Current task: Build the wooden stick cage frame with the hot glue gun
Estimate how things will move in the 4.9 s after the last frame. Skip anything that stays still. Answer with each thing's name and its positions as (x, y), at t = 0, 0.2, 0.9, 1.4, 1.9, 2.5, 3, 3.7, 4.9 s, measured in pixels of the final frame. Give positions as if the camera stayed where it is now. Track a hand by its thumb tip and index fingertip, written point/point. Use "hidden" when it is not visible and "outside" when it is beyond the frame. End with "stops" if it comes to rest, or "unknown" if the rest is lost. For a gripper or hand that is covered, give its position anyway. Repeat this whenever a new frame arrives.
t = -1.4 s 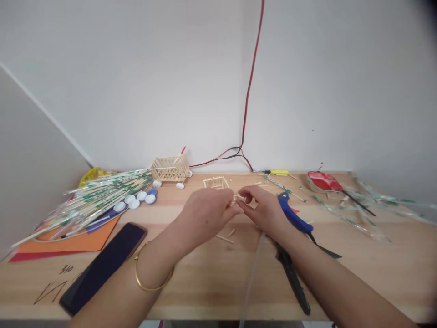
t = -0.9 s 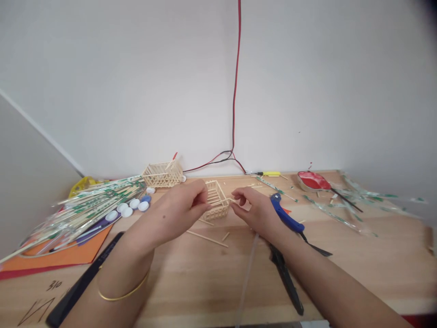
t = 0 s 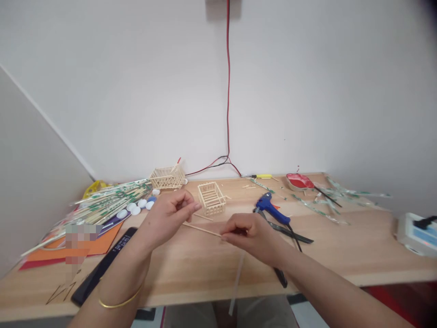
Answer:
dark smartphone: (104, 265) (104, 265) (104, 265) (104, 265) (112, 269) (113, 257) (114, 255) (115, 250) (115, 250)
left hand: (200, 203)/(190, 214) (195, 207)/(182, 216) (223, 201)/(225, 185) (214, 210)/(214, 199) (118, 280)/(98, 264) (119, 267)/(101, 259) unknown
right hand: (223, 236)/(222, 238) (236, 237)/(241, 240) (250, 205)/(252, 203) (233, 204)/(246, 207) (233, 201)/(245, 206) (240, 206)/(244, 205) (233, 204)/(234, 197) (231, 198)/(229, 198) (230, 198)/(228, 193)

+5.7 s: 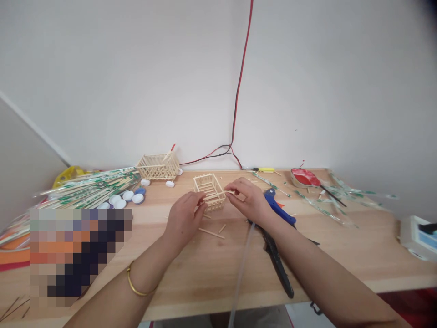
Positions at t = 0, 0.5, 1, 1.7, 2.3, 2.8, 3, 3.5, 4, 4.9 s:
short wooden stick: (223, 228) (223, 228) (223, 228) (223, 228) (216, 219) (210, 210) (208, 201) (204, 199) hidden hidden
left hand: (204, 204)/(206, 196) (203, 205)/(205, 197) (187, 205)/(190, 205) (197, 223)/(189, 228) (204, 224)/(203, 228) (209, 216)/(214, 217) (200, 208)/(205, 207) (198, 207)/(202, 201) (219, 232)/(223, 232) (230, 245)/(235, 246)
right hand: (229, 195)/(225, 191) (230, 195)/(225, 188) (255, 180)/(257, 179) (253, 206)/(259, 219) (225, 226)/(218, 223) (216, 214)/(211, 212) (216, 204)/(213, 201) (209, 205)/(209, 204) (272, 225)/(280, 234) (282, 216)/(289, 217)

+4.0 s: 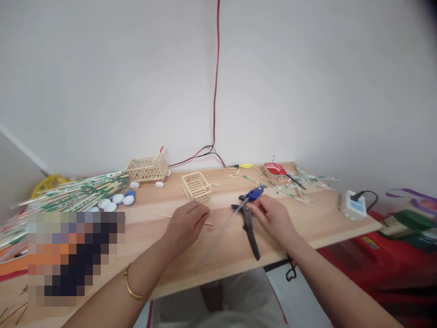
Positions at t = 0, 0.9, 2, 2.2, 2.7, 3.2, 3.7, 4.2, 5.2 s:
blue hot glue gun: (255, 194) (260, 189) (311, 182) (327, 177) (324, 182) (264, 208) (263, 211) stops
clear and green plastic wrapper: (249, 179) (249, 179) (249, 179) (282, 179) (278, 187) (274, 196) stops
left hand: (207, 215)/(210, 215) (217, 225)/(221, 226) (260, 189)/(262, 194) (272, 186)/(272, 190) (265, 193)/(265, 193) (224, 202)/(224, 202) (223, 202)/(223, 204) stops
right hand: (248, 205)/(255, 213) (257, 200)/(263, 201) (308, 181)/(300, 186) (322, 177)/(313, 182) (313, 188)/(300, 196) (254, 219)/(251, 217) (251, 220)/(247, 215) (251, 221)/(252, 221) (250, 225)/(258, 225)

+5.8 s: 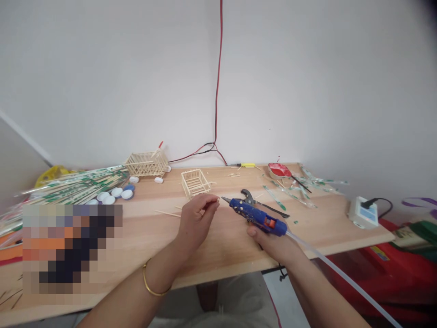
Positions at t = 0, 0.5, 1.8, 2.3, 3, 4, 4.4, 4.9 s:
blue hot glue gun: (258, 217) (259, 217) (257, 217) (261, 219) (258, 218) (266, 182) (260, 198) (259, 201)
short wooden stick: (218, 199) (218, 200) (218, 202) (218, 202) (218, 204) (206, 194) (186, 182) (205, 192)
left hand: (216, 203)/(219, 201) (215, 204)/(219, 202) (216, 204)/(219, 205) (216, 204)/(218, 205) (216, 205)/(218, 206) (205, 196)/(205, 197) (189, 184)/(186, 183) (207, 196)/(205, 198)
right hand: (243, 226)/(256, 230) (243, 224)/(247, 225) (243, 226)/(251, 226) (247, 225)/(244, 219) (245, 223)/(242, 217) (256, 192)/(264, 190) (261, 207)/(265, 203) (245, 198)/(245, 198)

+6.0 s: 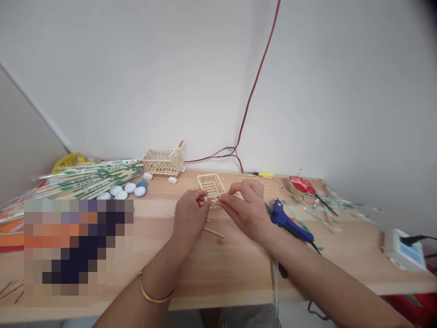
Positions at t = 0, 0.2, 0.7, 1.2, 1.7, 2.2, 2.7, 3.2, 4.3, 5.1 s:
right hand: (223, 201)/(222, 201) (220, 200)/(220, 201) (218, 200)/(218, 200) (217, 199)/(217, 200) (215, 203)/(217, 197) (245, 188)/(242, 183) (251, 192)/(248, 188) (252, 190)/(249, 187) (241, 194)/(239, 190) (243, 197)/(241, 192)

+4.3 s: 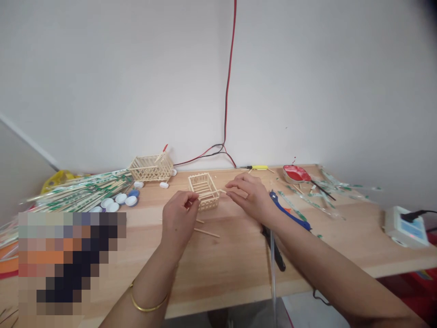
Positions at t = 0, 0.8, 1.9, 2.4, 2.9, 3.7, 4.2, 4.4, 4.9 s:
right hand: (230, 192)/(227, 188) (232, 195)/(230, 190) (222, 192)/(220, 189) (220, 193)/(218, 190) (221, 194)/(219, 188) (226, 196)/(224, 189) (226, 193)/(223, 191) (224, 193)/(222, 192) (221, 193)/(218, 191)

